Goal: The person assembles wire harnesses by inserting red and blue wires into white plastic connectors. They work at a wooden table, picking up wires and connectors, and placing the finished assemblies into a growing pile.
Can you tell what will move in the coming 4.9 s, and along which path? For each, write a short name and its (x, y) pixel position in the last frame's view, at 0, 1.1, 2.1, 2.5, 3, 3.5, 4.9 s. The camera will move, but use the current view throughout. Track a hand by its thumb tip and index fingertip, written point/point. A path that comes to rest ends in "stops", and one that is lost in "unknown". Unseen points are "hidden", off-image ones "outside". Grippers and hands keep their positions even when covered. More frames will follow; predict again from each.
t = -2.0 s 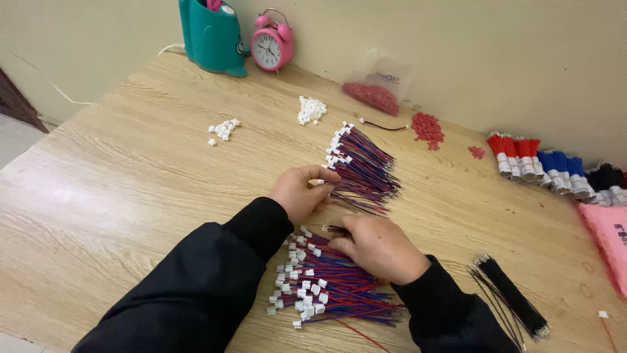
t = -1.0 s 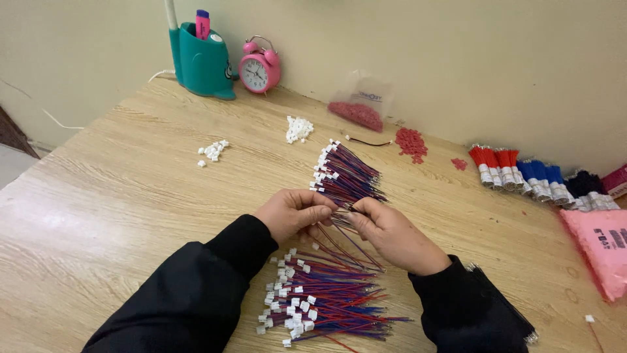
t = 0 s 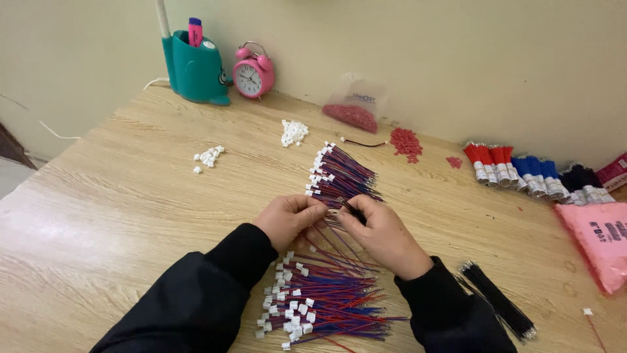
small bunch of black wires: (354, 211) (344, 216) (341, 217) (339, 216) (346, 212) (345, 213) (339, 206)
red and blue wire harness with white connector: (343, 240) (331, 241) (327, 238) (326, 237) (333, 239) (333, 239) (343, 240)
right hand: (342, 215)/(341, 212) (333, 218)/(336, 216) (330, 219)/(333, 215) (327, 219)/(327, 216) (334, 213)/(334, 210) (333, 218)/(332, 216) (339, 208)/(335, 219)

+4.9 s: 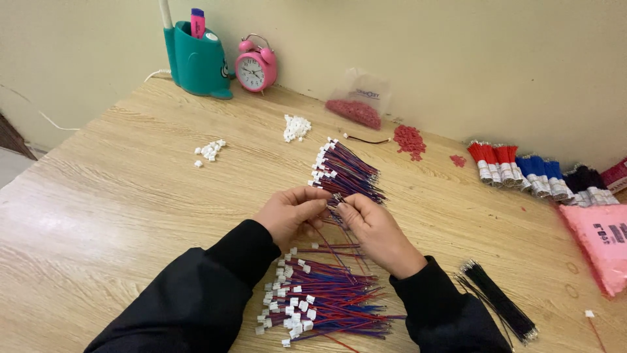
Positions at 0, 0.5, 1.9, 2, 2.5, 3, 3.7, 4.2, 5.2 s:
red and blue wire harness with white connector: (345, 235) (331, 246) (348, 238) (348, 238) (340, 240) (336, 239) (334, 220) stops
left hand: (326, 203)/(328, 197) (331, 208)/(331, 207) (324, 207)/(327, 202) (325, 208)/(328, 202) (325, 208)/(329, 204) (328, 212)/(331, 207) (317, 201)/(325, 185) (321, 203)/(327, 197) (323, 194)/(321, 205)
right hand: (342, 203)/(337, 214) (335, 209)/(333, 213) (340, 213)/(341, 212) (342, 214)/(342, 213) (341, 214)/(341, 214) (337, 212)/(338, 212) (334, 206)/(328, 210) (344, 203)/(338, 214) (332, 214)/(331, 212)

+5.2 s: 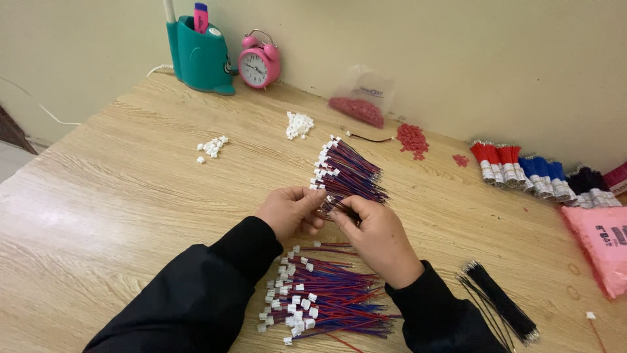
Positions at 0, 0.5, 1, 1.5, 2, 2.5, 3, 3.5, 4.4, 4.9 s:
small bunch of black wires: (349, 211) (351, 206) (351, 206) (347, 210) (339, 233) (354, 218) (347, 210) (365, 204) (359, 205) (358, 205)
red and blue wire harness with white connector: (345, 245) (345, 245) (345, 245) (345, 245) (345, 245) (349, 234) (358, 241) (350, 233) stops
left hand: (326, 192)/(323, 203) (326, 189)/(323, 205) (328, 191)/(325, 207) (332, 195)/(328, 209) (325, 194)/(322, 192) (329, 199)/(335, 205) (332, 213)/(334, 210) (329, 215)/(335, 208) (326, 202)/(332, 203) (325, 200)/(332, 202)
right hand: (335, 212)/(334, 210) (340, 209)/(339, 209) (341, 211)/(340, 209) (337, 210)/(335, 211) (337, 246)/(342, 239) (347, 227)/(350, 225) (350, 215)/(345, 217) (351, 211)/(350, 208) (344, 210)/(345, 213) (345, 210)/(346, 211)

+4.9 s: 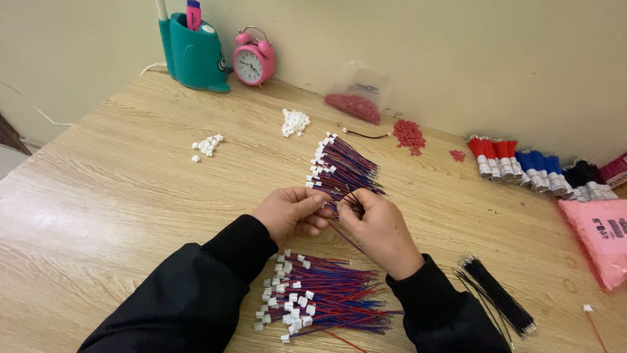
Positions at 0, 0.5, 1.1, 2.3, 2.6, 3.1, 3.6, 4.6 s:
small bunch of black wires: (354, 202) (351, 204) (350, 203) (359, 188) (350, 190) (362, 190) (350, 200) (358, 199)
red and blue wire harness with white connector: (343, 233) (340, 228) (339, 227) (347, 221) (339, 215) (342, 220) (339, 232) (341, 213)
left hand: (321, 197)/(328, 199) (321, 197)/(328, 199) (321, 197)/(328, 197) (320, 199)/(324, 190) (317, 190)/(325, 187) (322, 191)/(327, 187) (327, 195)/(328, 190) (320, 194)/(326, 192)
right hand: (341, 207)/(342, 208) (338, 210)/(340, 211) (337, 206)/(341, 211) (355, 188)/(347, 190) (340, 197)/(328, 196) (351, 192)/(346, 198) (342, 207)/(340, 214) (341, 203)/(340, 205)

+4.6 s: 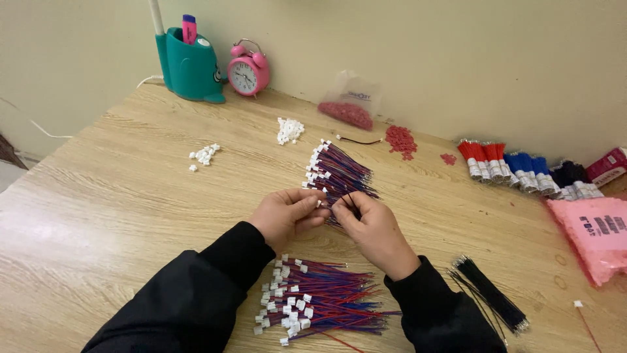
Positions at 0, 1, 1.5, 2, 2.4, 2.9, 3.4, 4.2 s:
small bunch of black wires: (352, 203) (350, 206) (350, 205) (345, 209) (332, 211) (330, 239) (338, 209) (350, 206)
red and blue wire harness with white connector: hidden hidden hidden hidden hidden (328, 253) (341, 226) (337, 225)
left hand: (315, 199)/(321, 197) (316, 202)/(321, 198) (318, 204)/(322, 199) (323, 210)/(326, 202) (310, 203)/(314, 192) (319, 202)/(326, 199) (324, 214)/(328, 207) (318, 207)/(325, 202)
right hand: (336, 208)/(335, 210) (337, 208)/(336, 214) (340, 208)/(338, 213) (335, 210)/(334, 215) (332, 215)/(326, 214) (319, 250)/(332, 253) (337, 213)/(334, 216) (337, 211)/(337, 211)

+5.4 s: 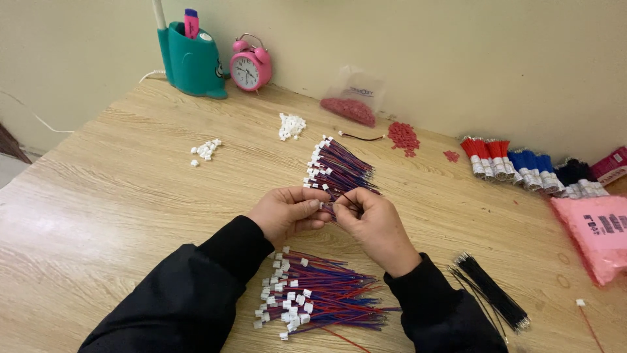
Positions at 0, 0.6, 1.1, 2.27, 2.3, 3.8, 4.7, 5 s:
small bunch of black wires: (352, 202) (347, 206) (344, 201) (338, 222) (340, 221) (338, 205) stops
red and blue wire harness with white connector: hidden hidden hidden (337, 233) (339, 233) (333, 212) stops
right hand: (334, 209)/(335, 207) (333, 212)/(334, 214) (333, 208)/(331, 208) (334, 228)/(336, 234) (336, 225)/(338, 232) (336, 207)/(334, 211) stops

